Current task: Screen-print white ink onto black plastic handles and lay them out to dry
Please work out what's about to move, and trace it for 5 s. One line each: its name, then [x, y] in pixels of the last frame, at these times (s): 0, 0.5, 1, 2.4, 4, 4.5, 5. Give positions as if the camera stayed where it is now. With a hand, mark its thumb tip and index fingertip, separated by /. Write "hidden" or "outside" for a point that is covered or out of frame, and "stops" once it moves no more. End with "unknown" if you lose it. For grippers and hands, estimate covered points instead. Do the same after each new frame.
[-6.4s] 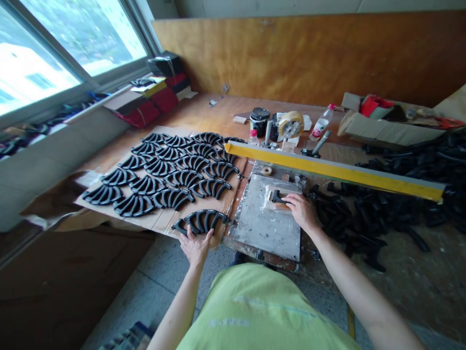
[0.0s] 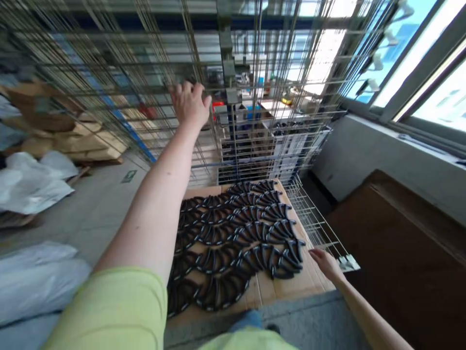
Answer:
hinged wire rack shelf: [229, 87] [247, 228] [250, 239] [351, 219] hidden hidden hidden
flattened taped cardboard sheet: [400, 253] [400, 253] [400, 253] outside hidden hidden hidden
left hand: [199, 92]/[193, 98] [232, 290]/[228, 293] [232, 307]/[232, 308] [404, 285]/[392, 289] unknown
right hand: [310, 253]/[308, 255] [275, 313]/[271, 306] [256, 309]/[253, 300] outside unknown

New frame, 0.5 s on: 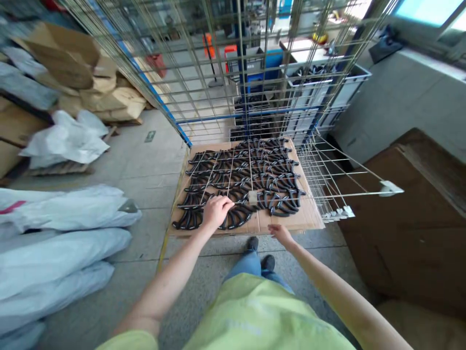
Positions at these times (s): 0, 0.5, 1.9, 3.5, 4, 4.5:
hinged wire rack shelf: [251, 170] [253, 182] [357, 166] hidden hidden hidden
flattened taped cardboard sheet: [404, 228] [404, 228] outside hidden outside outside
left hand: [233, 204]/[231, 207] [235, 223]/[235, 225] [392, 224]/[379, 228] unknown
right hand: [268, 231]/[266, 228] [254, 228]/[252, 224] outside unknown

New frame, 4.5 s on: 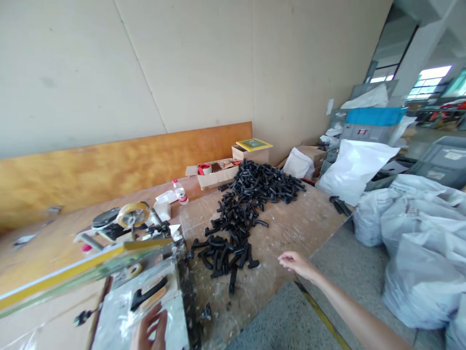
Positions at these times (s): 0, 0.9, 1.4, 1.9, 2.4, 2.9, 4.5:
pile of black plastic handles: [248, 204] [264, 188] [262, 191] [263, 192] [258, 201] [249, 200] [259, 196]
right hand: [280, 262]/[278, 262] [280, 163]/[279, 165] [266, 163]/[265, 165] [267, 166]/[265, 170] [256, 175]/[253, 179] [246, 187]/[243, 193] [266, 182]/[262, 184]

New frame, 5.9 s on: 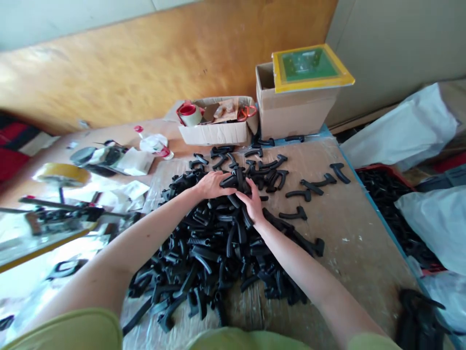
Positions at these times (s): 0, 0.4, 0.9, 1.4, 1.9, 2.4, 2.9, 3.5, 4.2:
hinged yellow-edged printing screen: [40, 245] [40, 245] [40, 245] [40, 245] [40, 245] [40, 245] [46, 296] [114, 275] [106, 275]
small wooden squeegee: hidden hidden hidden hidden hidden hidden outside [33, 248] [9, 281]
pile of black plastic handles: [218, 238] [205, 242] [218, 226] [211, 221] [205, 233] [178, 235] stops
left hand: [237, 191]/[232, 181] [174, 222]/[169, 199] [226, 309]/[232, 289] [219, 288]/[222, 267] outside/[149, 334] outside outside outside/[16, 294] outside/[11, 298]
right hand: [239, 192]/[247, 179] [180, 230]/[175, 210] [272, 286]/[281, 257] [252, 250]/[254, 231] [177, 233]/[173, 219] [97, 284]/[102, 270] [1, 250]/[0, 234] [37, 253]/[45, 245] [7, 291]/[10, 293]

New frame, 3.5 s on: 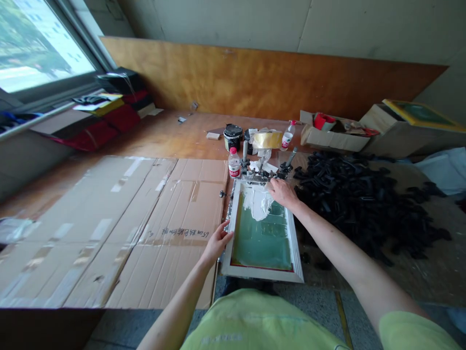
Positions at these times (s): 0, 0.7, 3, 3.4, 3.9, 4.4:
hinged yellow-edged printing screen: [262, 231] [262, 230] [272, 231] [264, 231] [263, 230] [276, 221]
small wooden squeegee: [271, 186] [262, 204] [269, 177] [265, 190] [265, 214] [273, 174]
left hand: [232, 232]/[229, 222] [233, 232]/[229, 223] [227, 214]/[233, 212] [235, 228]/[229, 218] [234, 228]/[230, 220] [225, 201]/[231, 199]
right hand: [270, 190]/[270, 186] [268, 210]/[265, 213] [299, 204]/[293, 206] [268, 195]/[265, 192] [269, 213]/[264, 213] [289, 176]/[287, 168]

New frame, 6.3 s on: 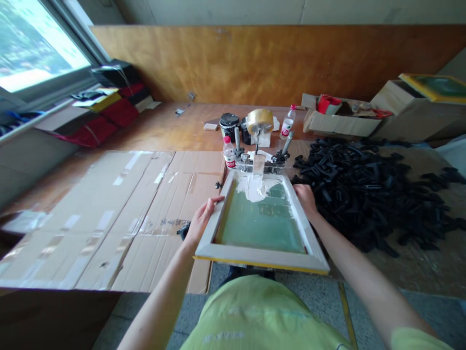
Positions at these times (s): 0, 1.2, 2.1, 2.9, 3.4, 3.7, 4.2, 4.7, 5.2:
hinged yellow-edged printing screen: [259, 218] [257, 221] [257, 174] [271, 170] [256, 218] [256, 217] [256, 218] [279, 167] [262, 172]
small wooden squeegee: [258, 164] [254, 173] [257, 155] [257, 155] [255, 171] [257, 204] [255, 193] [256, 154] [256, 154]
black plastic handle: hidden hidden [214, 236] [191, 240] [178, 242] stops
black plastic handle: hidden hidden hidden [255, 200] hidden hidden hidden [261, 201] [212, 235]
left hand: [214, 200]/[223, 198] [220, 209]/[221, 202] [209, 228]/[216, 236] [201, 163]/[220, 168] [226, 218]/[220, 207] [226, 218]/[223, 209] [225, 216]/[222, 207] [205, 165]/[218, 165] [208, 232]/[218, 240]
right hand: [293, 186]/[288, 183] [255, 178]/[252, 165] [270, 214]/[264, 212] [258, 206]/[255, 204] [262, 177]/[259, 165] [263, 203]/[259, 206] [256, 197]/[251, 192] [288, 177]/[287, 177] [267, 220]/[261, 216]

